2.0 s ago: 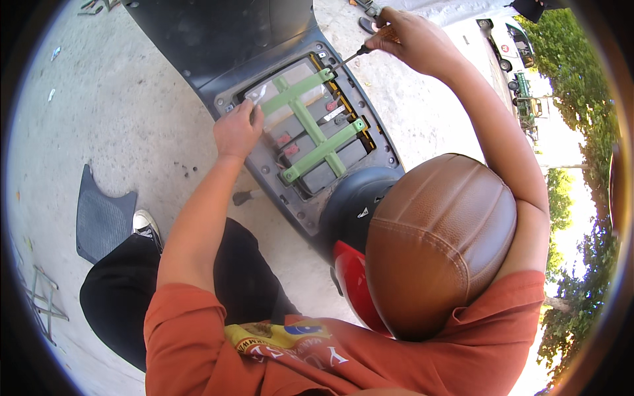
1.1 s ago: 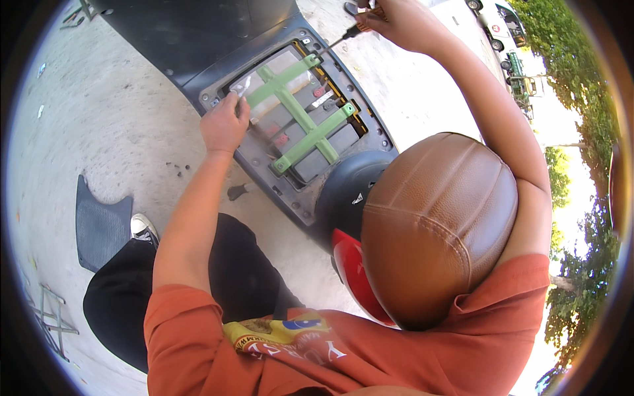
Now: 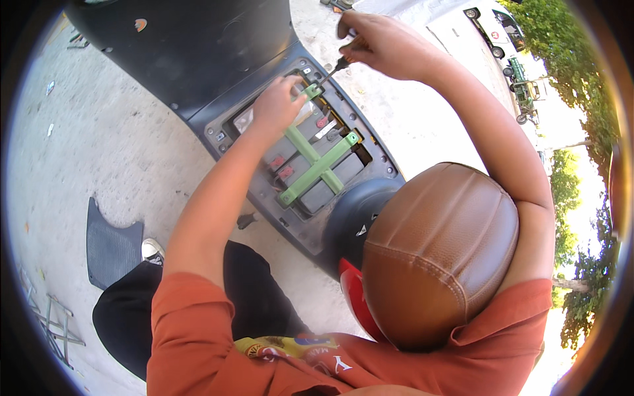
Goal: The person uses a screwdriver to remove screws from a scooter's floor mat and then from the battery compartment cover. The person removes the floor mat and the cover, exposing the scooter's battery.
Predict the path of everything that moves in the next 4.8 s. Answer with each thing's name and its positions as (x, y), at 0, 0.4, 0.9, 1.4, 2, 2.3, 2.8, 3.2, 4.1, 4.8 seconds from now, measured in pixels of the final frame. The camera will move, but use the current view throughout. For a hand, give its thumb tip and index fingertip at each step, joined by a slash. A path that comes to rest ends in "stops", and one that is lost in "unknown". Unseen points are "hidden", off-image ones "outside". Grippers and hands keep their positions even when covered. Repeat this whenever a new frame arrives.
orange and black screwdriver: (343, 62) (344, 57) (344, 57) (355, 56) (345, 54) (346, 58) (351, 55) (340, 61) (349, 58) (345, 59)
small metal screw: (316, 87) hidden hidden hidden hidden hidden hidden hidden hidden (329, 90)
left hand: (302, 94)/(299, 85) (316, 92)/(316, 86) (316, 92)/(314, 86) (318, 91)/(316, 85) (318, 94)/(315, 86) (318, 93)/(314, 87) (319, 93)/(315, 87) (321, 91)/(315, 85) (320, 93)/(314, 87) (353, 173)/(346, 163)
right hand: (347, 50)/(348, 35) (349, 44)/(354, 34) (351, 43)/(356, 31) (353, 42)/(366, 34) (349, 43)/(356, 31) (347, 38)/(365, 35) (354, 42)/(366, 37) (359, 47)/(367, 37) (352, 48)/(360, 40) (355, 46)/(357, 41)

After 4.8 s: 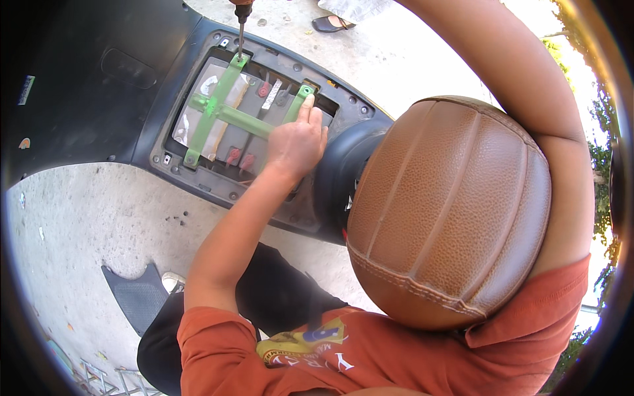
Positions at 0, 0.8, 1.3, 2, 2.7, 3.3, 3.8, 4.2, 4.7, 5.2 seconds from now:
orange and black screwdriver: (243, 14) (243, 14) (259, 6) (244, 1) (268, 12) (266, 10) (217, 14) (236, 23) (155, 126) (174, 157)
small metal screw: (240, 59) (239, 58) (242, 55) (243, 53) (228, 59) (215, 64) (170, 152) (148, 235) hidden hidden
left hand: (323, 129)/(311, 120) (288, 98)/(275, 95) (254, 55)/(246, 53) (252, 59)/(241, 55) (249, 55)/(241, 55) (203, 60)/(216, 61) (183, 111)/(190, 103) (148, 223)/(150, 213) (180, 173)/(184, 165) (203, 154)/(196, 142)
right hand: outside outside outside outside outside outside outside (228, 10)/(219, 3) (158, 99)/(158, 75) (178, 153)/(180, 122)

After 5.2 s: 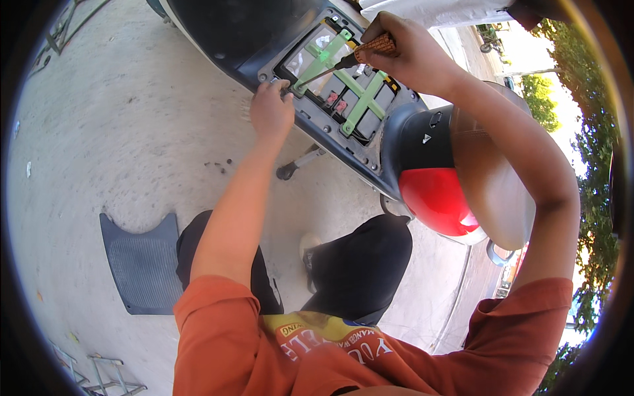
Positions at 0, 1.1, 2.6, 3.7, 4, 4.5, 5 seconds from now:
orange and black screwdriver: (348, 61) (358, 88) (354, 79) (351, 75) (334, 77) (349, 80) (350, 81)
left hand: (291, 95)/(287, 83) (323, 88)/(331, 100) (369, 63)/(360, 81) (365, 52)/(353, 80) (358, 59)/(353, 78) (355, 57)/(361, 77) (343, 53)/(359, 92)
right hand: (364, 57)/(370, 42) (378, 98)/(382, 79) (384, 100)/(391, 90) (387, 94)/(395, 91) (377, 99)/(381, 88) (386, 100)/(388, 96) (357, 99)/(384, 101)

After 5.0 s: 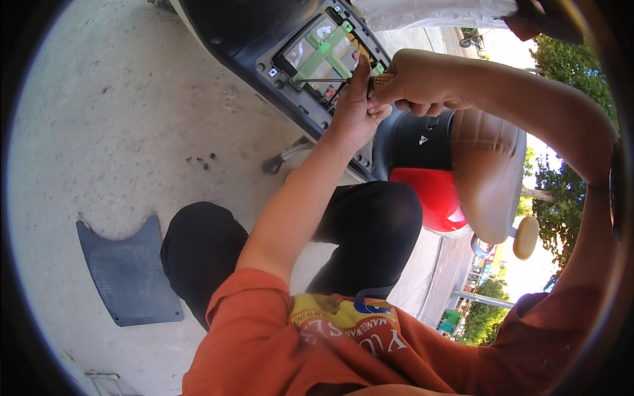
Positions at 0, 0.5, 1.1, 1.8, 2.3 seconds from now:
orange and black screwdriver: (361, 82) (351, 68) (349, 64) (356, 56) (361, 62)
small metal screw: (296, 81) (295, 81) (290, 81) (309, 77) hidden
left hand: (354, 51)/(365, 94) (349, 44)/(357, 77) (341, 52)/(346, 67) (286, 62)/(283, 61) (291, 86)/(292, 76)
right hand: (370, 103)/(396, 108) (391, 70)/(389, 55) (392, 67)/(372, 50) (371, 51)/(376, 37) (373, 64)/(372, 44)

